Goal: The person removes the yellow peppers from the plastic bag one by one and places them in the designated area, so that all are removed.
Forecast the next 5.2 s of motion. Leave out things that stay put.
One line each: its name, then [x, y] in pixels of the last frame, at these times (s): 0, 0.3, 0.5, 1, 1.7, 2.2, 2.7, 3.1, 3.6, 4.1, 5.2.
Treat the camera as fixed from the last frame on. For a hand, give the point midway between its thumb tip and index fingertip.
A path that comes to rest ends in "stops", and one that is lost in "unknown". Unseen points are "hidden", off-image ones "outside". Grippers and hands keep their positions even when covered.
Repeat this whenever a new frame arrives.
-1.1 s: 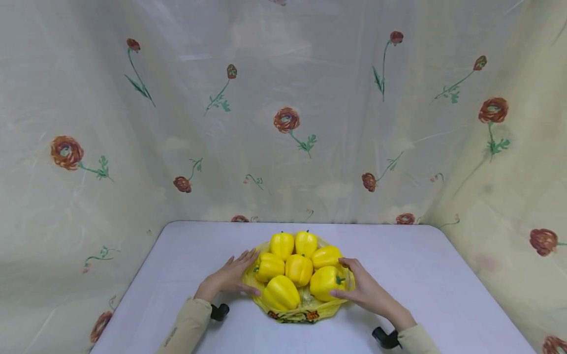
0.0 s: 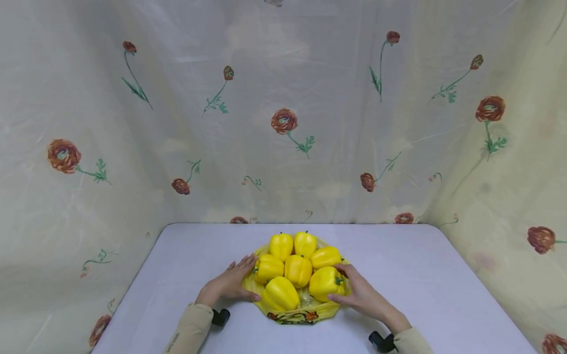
yellow bell pepper: [327, 284] [327, 284] [326, 285] [330, 289] [333, 291] [334, 289] [336, 286] [338, 284] [341, 282] [345, 276] [364, 260]
right hand: [333, 272] [333, 273] [333, 275] [338, 280] [342, 284] [345, 281] [345, 277] [348, 274] [350, 269] [353, 263] [373, 247]

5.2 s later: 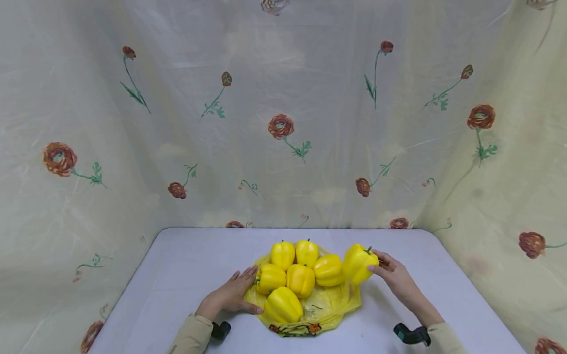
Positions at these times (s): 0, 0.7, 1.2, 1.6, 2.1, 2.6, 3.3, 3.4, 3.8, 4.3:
yellow bell pepper: [360, 265] [382, 251] [380, 251] [379, 252] [378, 258] stops
right hand: [369, 251] [390, 240] [388, 238] [386, 240] [386, 246] [385, 249] [386, 248] [385, 248] [387, 248] [396, 242]

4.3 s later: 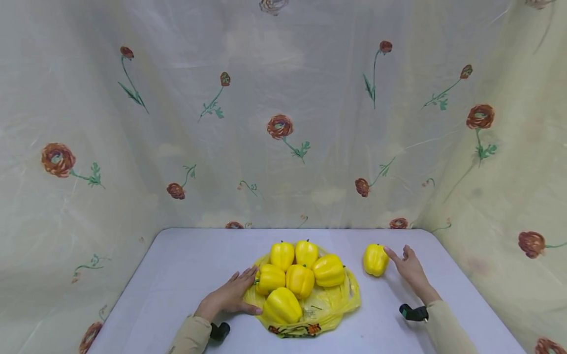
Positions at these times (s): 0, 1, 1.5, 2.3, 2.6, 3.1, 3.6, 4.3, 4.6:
right hand: [396, 243] [389, 238] [372, 240] [341, 258] [328, 266] [312, 280] [298, 287] [289, 295] [289, 297]

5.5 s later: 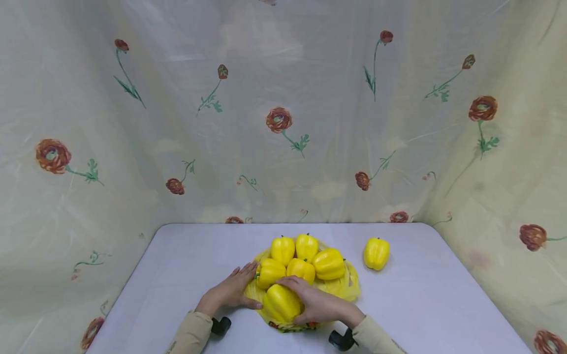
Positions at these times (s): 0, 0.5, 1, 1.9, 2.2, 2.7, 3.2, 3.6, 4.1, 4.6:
yellow bell pepper: [283, 303] [282, 303] [282, 302] [286, 294] [290, 288] [308, 273] [328, 265] [346, 256] [373, 243] [392, 242]
right hand: [289, 294] [288, 294] [290, 293] [296, 286] [301, 280] [319, 267] [337, 261] [354, 253] [381, 241] [397, 239]

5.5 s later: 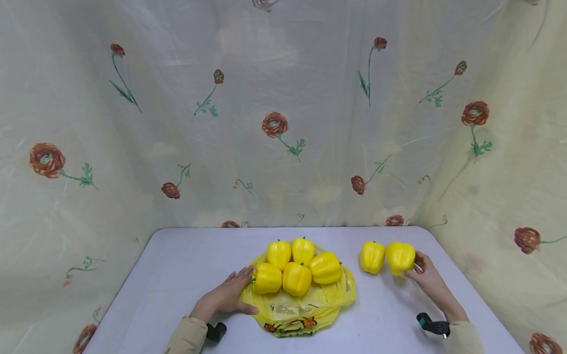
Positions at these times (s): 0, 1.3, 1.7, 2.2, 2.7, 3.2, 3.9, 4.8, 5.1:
yellow bell pepper: [400, 259] [400, 265] [402, 267] stops
right hand: [405, 255] [406, 261] [405, 261] [407, 257] [411, 251] [406, 241] [373, 238] [324, 257] [315, 262]

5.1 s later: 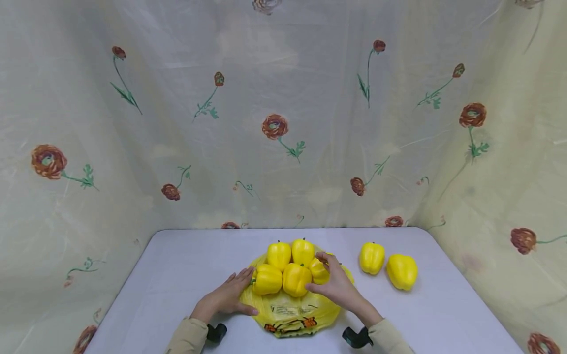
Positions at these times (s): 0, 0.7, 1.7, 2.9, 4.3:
yellow bell pepper: [297, 280] [297, 280] [295, 279] [298, 280] [334, 267]
right hand: [315, 262] [305, 265] [305, 273] [306, 272] [341, 260]

